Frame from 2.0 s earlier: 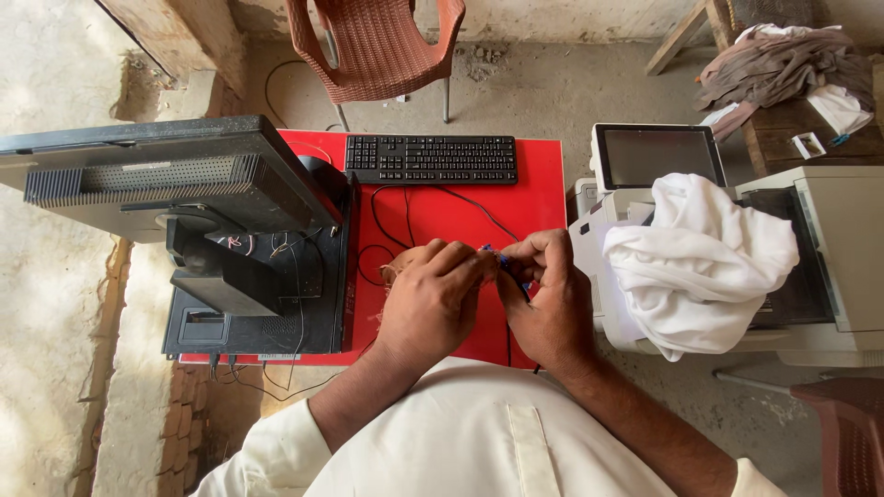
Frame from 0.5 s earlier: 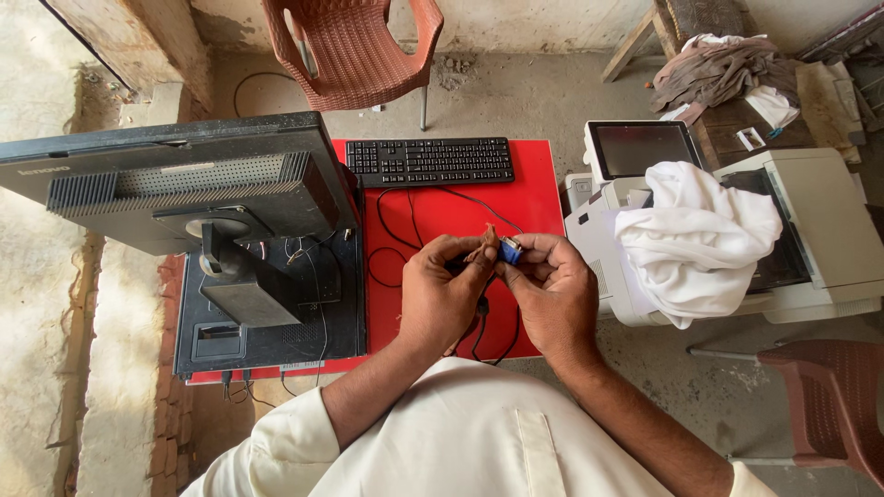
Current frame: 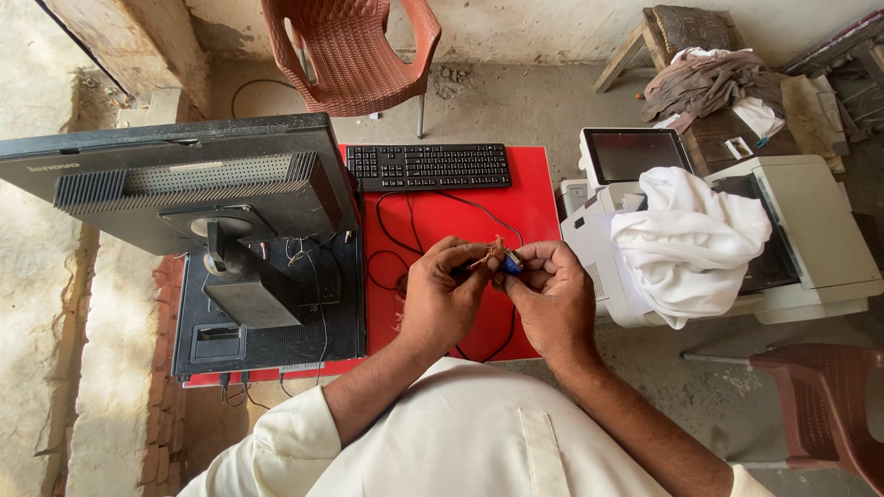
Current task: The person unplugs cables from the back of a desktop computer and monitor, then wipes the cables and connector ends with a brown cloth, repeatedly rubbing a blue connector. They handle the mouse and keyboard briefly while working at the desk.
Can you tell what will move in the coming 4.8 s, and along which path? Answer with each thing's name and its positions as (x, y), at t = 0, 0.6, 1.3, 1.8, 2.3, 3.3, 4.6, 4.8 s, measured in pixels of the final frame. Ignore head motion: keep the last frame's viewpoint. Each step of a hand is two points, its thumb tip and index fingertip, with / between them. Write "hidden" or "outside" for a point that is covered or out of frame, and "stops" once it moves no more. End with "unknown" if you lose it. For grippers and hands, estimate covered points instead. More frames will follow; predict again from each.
black VGA cable with blue connectors: (510, 264) (519, 259) (515, 261) (517, 264) (517, 254) (514, 265) (520, 268) (529, 263)
brown cloth: (490, 253) (494, 261) (497, 256) (493, 260) (487, 249) (494, 259) (493, 249) (474, 242)
right hand: (505, 272)/(518, 256) (513, 267)/(529, 251) (511, 273)/(524, 256) (513, 274)/(526, 256) (514, 264)/(529, 246) (510, 275)/(522, 256) (521, 284)/(534, 254) (523, 273)/(548, 241)

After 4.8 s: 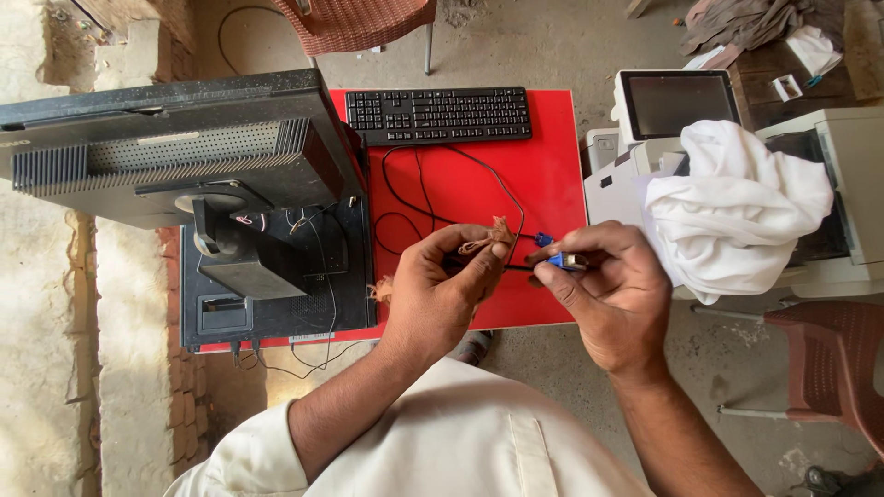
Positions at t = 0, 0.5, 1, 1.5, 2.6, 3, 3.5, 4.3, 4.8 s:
black VGA cable with blue connectors: (555, 261) (513, 245) (488, 243) (493, 228) (484, 244) (486, 240) (482, 245) (481, 239) (494, 236)
brown cloth: (493, 236) (481, 243) (456, 289) (460, 264) (453, 264) (456, 267) (454, 267) (444, 281) (450, 277)
left hand: (503, 248)/(506, 247) (496, 238)/(504, 226) (461, 230)/(473, 233) (463, 235)/(467, 225) (463, 244)/(455, 230) (464, 245)/(454, 234) (460, 244)/(452, 234) (449, 251)/(443, 239) (450, 245)/(454, 236)
right hand: (548, 272)/(578, 237) (516, 276)/(527, 241) (485, 255)/(499, 216) (484, 239)/(501, 212) (472, 255)/(485, 228) (475, 251)/(487, 225) (472, 258)/(482, 230) (482, 252)/(488, 224) (495, 254)/(499, 220)

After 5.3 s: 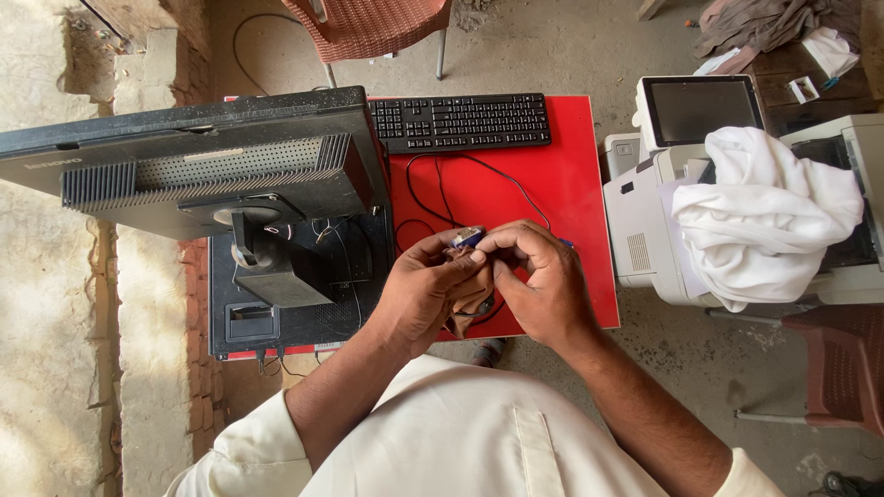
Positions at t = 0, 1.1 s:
right hand: (492, 261)/(483, 249) (492, 282)/(504, 267)

